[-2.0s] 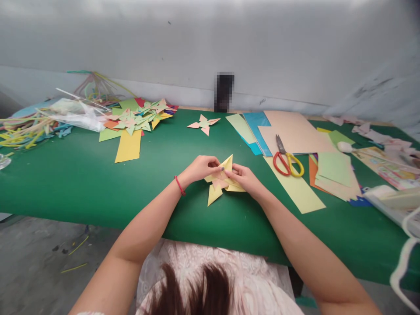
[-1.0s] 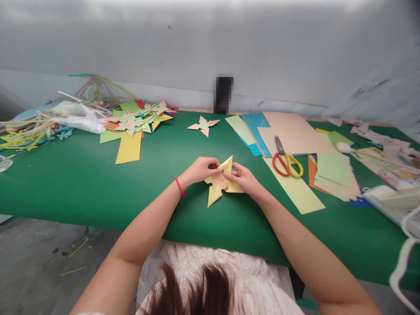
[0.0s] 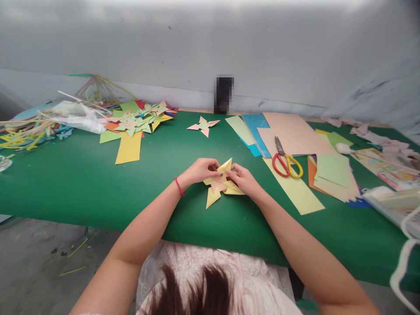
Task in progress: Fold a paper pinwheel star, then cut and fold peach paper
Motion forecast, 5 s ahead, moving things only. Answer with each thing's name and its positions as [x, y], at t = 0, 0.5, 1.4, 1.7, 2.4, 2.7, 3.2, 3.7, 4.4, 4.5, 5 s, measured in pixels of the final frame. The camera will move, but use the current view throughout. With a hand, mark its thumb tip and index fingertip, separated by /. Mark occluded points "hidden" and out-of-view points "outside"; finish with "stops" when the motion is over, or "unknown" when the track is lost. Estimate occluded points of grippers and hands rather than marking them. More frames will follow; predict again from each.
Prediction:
yellow and peach paper star: [219, 183] [220, 182] [219, 189] [220, 190] [220, 192] [220, 194] [220, 193] [220, 192] [220, 194] [220, 194] [219, 190]
left hand: [223, 174]/[220, 173] [222, 172]/[220, 172] [224, 178]/[216, 178] [226, 177]/[214, 178] [227, 172]/[216, 175] [225, 171]/[219, 174] [226, 170]/[218, 173] [226, 164]/[229, 169] [226, 171]/[224, 170] [225, 171]/[224, 171] [222, 176]/[214, 175]
right hand: [226, 170]/[229, 174] [222, 176]/[221, 172] [221, 183]/[225, 184] [222, 183]/[229, 184] [221, 186]/[225, 185] [222, 187]/[225, 187] [221, 186]/[230, 186] [221, 187]/[222, 185] [221, 188]/[219, 184] [222, 188]/[218, 184] [221, 182]/[226, 184]

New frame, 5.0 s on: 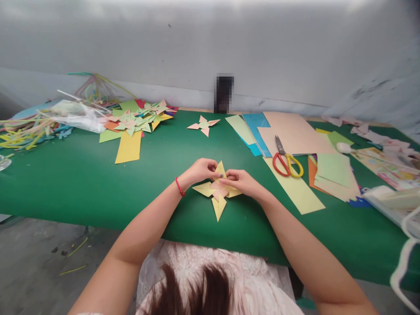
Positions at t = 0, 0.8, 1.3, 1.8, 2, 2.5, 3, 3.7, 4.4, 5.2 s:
yellow and peach paper star: [219, 190] [218, 185] [219, 186] [219, 188] [219, 188] [220, 189] [219, 190] [221, 190] [223, 197] [223, 200]
left hand: [223, 176]/[214, 175] [222, 177]/[210, 178] [223, 178]/[210, 178] [223, 179]/[210, 179] [223, 180]/[210, 180] [223, 179]/[213, 180] [223, 181]/[212, 180] [224, 176]/[215, 179] [227, 174]/[220, 178] [226, 173]/[225, 177]

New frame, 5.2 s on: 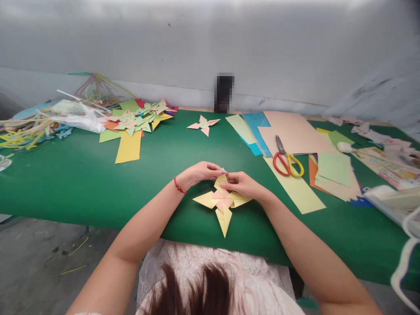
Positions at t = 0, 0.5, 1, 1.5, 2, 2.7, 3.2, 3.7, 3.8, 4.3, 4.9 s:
right hand: [222, 186]/[224, 188] [222, 185]/[227, 188] [222, 183]/[235, 185] [224, 181]/[224, 183] [224, 181]/[223, 183] [224, 181]/[223, 184] [223, 183]/[222, 186] [223, 184]/[229, 188] [223, 184]/[230, 187] [224, 183]/[225, 187] [225, 181]/[229, 185]

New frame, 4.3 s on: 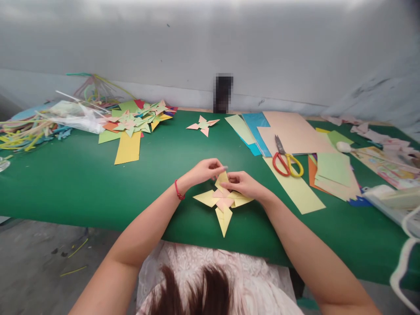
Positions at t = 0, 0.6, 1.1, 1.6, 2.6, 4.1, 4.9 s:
yellow and peach paper star: [224, 199] [224, 196] [224, 198] [223, 204] [224, 201] [223, 202] [225, 208]
left hand: [227, 167]/[223, 172] [229, 171]/[219, 178] [229, 172]/[220, 175] [229, 164]/[217, 171] [226, 164]/[218, 174] [225, 167]/[215, 173] [232, 174]/[216, 181]
right hand: [223, 184]/[225, 188] [225, 181]/[229, 186] [224, 184]/[227, 187] [222, 189]/[227, 191] [223, 185]/[231, 188] [222, 186]/[234, 187] [222, 193]/[231, 195]

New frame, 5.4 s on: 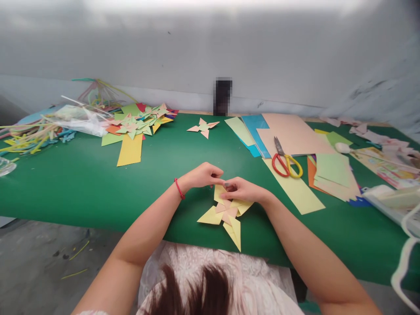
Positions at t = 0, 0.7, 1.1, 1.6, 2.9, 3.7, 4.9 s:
yellow and peach paper star: [226, 210] [231, 166] [227, 168] [239, 156] [233, 157] [234, 158] [223, 166]
left hand: [227, 183]/[209, 181] [227, 166]/[226, 167] [227, 170]/[224, 175] [224, 162]/[228, 164] [230, 166]/[229, 165] [229, 166]/[230, 167] [220, 163]/[221, 162]
right hand: [222, 196]/[228, 197] [241, 159]/[238, 160] [234, 163]/[232, 162] [248, 157]/[245, 156] [230, 166]/[229, 164] [230, 165]/[231, 166] [247, 154]/[237, 157]

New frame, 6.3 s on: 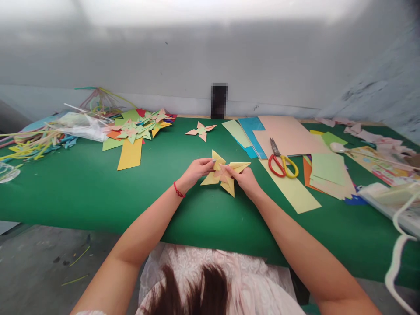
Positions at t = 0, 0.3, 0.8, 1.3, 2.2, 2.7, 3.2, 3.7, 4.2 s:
left hand: [217, 161]/[221, 163] [218, 162]/[219, 167] [220, 163]/[220, 164] [223, 166]/[223, 168] [219, 167]/[219, 171] [219, 169]/[220, 173] [222, 164]/[219, 156] [221, 167]/[222, 171] [222, 169]/[226, 166]

